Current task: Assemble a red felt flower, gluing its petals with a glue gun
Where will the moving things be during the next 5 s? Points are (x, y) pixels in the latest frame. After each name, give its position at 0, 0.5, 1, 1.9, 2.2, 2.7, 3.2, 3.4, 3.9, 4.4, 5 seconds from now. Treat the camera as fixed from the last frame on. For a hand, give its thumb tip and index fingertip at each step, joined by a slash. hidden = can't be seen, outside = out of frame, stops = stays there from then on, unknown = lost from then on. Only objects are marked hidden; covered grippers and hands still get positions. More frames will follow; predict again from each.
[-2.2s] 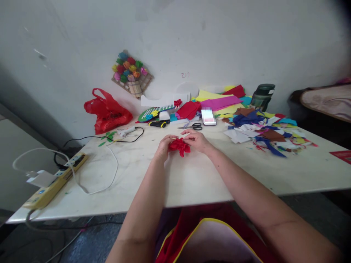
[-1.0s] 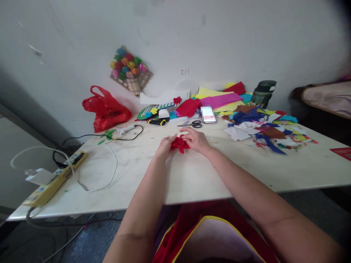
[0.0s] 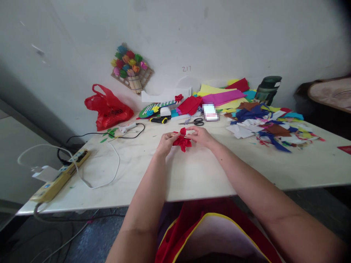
red felt flower: (183, 140) (180, 141) (180, 142) (180, 140) (180, 139) (177, 137) (175, 135) (171, 133) (158, 128) (137, 135) (117, 138)
thin wooden skewer: (188, 138) (187, 136) hidden hidden (187, 136) (185, 135) (187, 136) (190, 135) (187, 137) (202, 141) (202, 141)
left hand: (182, 134)/(181, 137) (179, 134)/(179, 136) (180, 134)/(179, 138) (180, 134)/(181, 136) (180, 133)/(181, 136) (177, 131)/(177, 134) (173, 129)/(173, 132) (168, 126)/(169, 129) (151, 128)/(153, 128) (130, 135)/(131, 136) (109, 139)/(110, 139)
right hand: (185, 136)/(185, 131) (184, 136)/(183, 133) (187, 137)/(179, 135) (186, 136)/(180, 131) (185, 136)/(182, 130) (187, 135)/(185, 130) (189, 134)/(189, 137) (191, 133)/(193, 136) (190, 137)/(191, 138) (161, 136)/(162, 136) (134, 131)/(134, 131)

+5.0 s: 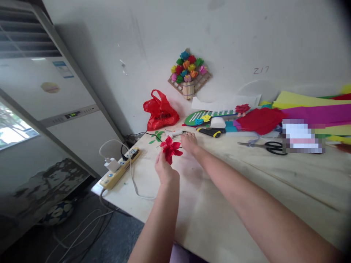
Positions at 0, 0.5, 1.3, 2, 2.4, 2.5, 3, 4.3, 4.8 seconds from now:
red felt flower: (171, 148) (147, 126) (172, 141) (194, 143) (212, 145) (220, 151) (237, 162) (237, 160) (233, 158)
white glue gun with black cord: (174, 135) (174, 135) (173, 132) (193, 127) (251, 139) (265, 143) (290, 161) (276, 161) (267, 164)
white charging cable: (138, 195) (128, 184) (115, 192) stops
left hand: (164, 148)/(164, 148) (141, 126)/(143, 123) (168, 139)/(170, 141) unknown
right hand: (182, 139)/(181, 139) (168, 154)/(168, 156) (176, 136)/(176, 132) (190, 134)/(193, 131) (240, 152)/(238, 145) (252, 157)/(249, 149) (271, 162)/(266, 163) (259, 168)/(258, 165) (255, 171)/(251, 167)

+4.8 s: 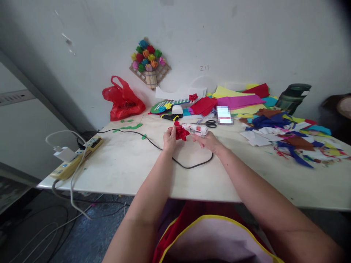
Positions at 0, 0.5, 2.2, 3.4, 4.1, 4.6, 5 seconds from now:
red felt flower: (182, 132) (179, 131) hidden (177, 129) (162, 125) (162, 123) (168, 124)
white glue gun with black cord: (197, 130) (196, 133) (197, 133) (209, 123) (203, 121) (181, 132) (176, 133)
right hand: (191, 136)/(192, 136) (190, 139)/(193, 141) (190, 140)/(197, 142) (200, 128)/(203, 132) (202, 132)/(204, 123) (190, 139)/(184, 131) (183, 138)/(179, 132)

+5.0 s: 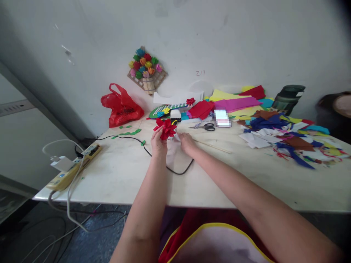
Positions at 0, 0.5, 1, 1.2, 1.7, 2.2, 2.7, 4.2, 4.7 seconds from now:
red felt flower: (166, 129) (175, 131) (182, 134) (182, 134) (184, 134) (187, 136) (189, 140) (190, 146) (190, 148)
white glue gun with black cord: (175, 137) (171, 138) (166, 140) stops
left hand: (163, 129)/(162, 127) (170, 131)/(171, 128) (177, 132)/(179, 131) (179, 133)/(180, 131) (179, 133)/(182, 131) (185, 136)/(185, 132) (186, 135)/(185, 132) (188, 145)/(189, 138) (189, 146)/(190, 139)
right hand: (182, 142)/(178, 136) (180, 144)/(178, 140) (195, 134)/(194, 134) (192, 136)/(191, 135) (191, 138)/(190, 138) (194, 137)/(192, 137) (197, 138)/(196, 139) (196, 140)/(190, 136) (194, 143)/(191, 145)

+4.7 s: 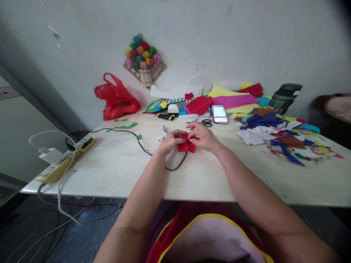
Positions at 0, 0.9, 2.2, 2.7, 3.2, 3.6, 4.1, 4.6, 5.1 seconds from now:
red felt flower: (186, 143) (186, 144) (188, 141) (189, 140) (188, 137) (187, 134) (191, 134) (189, 133) (188, 135)
left hand: (185, 141)/(187, 135) (184, 142)/(186, 136) (183, 136)/(184, 135) (183, 136)/(185, 134) (183, 137)/(185, 135) (182, 134)/(183, 134) (186, 136)/(189, 135) (184, 133)/(184, 132) (184, 130)/(181, 131)
right hand: (191, 138)/(188, 140) (190, 138)/(190, 141) (192, 134)/(190, 137) (192, 133)/(191, 136) (192, 133)/(191, 136) (190, 133)/(190, 134) (192, 129)/(195, 130) stops

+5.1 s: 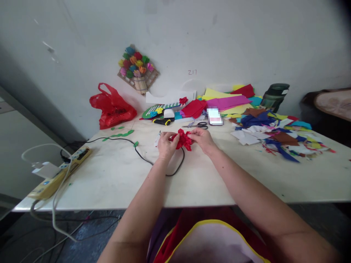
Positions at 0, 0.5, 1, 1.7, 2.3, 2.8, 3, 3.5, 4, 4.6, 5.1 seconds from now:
red felt flower: (184, 140) (183, 141) (182, 141) (182, 142) (183, 146) (184, 147) (185, 146) (183, 145) (181, 144) (180, 143) (177, 140)
left hand: (179, 135)/(177, 136) (181, 133)/(180, 133) (180, 133)/(179, 133) (182, 135)/(180, 134) (185, 138)/(183, 138) (181, 143)/(184, 140) (179, 143)/(183, 140) (179, 139)/(179, 142) (177, 139)/(179, 140) (176, 137)/(177, 138) (173, 135)/(173, 135)
right hand: (187, 135)/(190, 135) (187, 136)/(189, 136) (185, 138)/(187, 137) (185, 136)/(186, 136) (186, 140)/(184, 138) (186, 139)/(185, 139) (197, 131)/(195, 132) (201, 145)/(199, 142) (201, 135)/(201, 136) (195, 132)/(197, 136) (196, 134)/(198, 135)

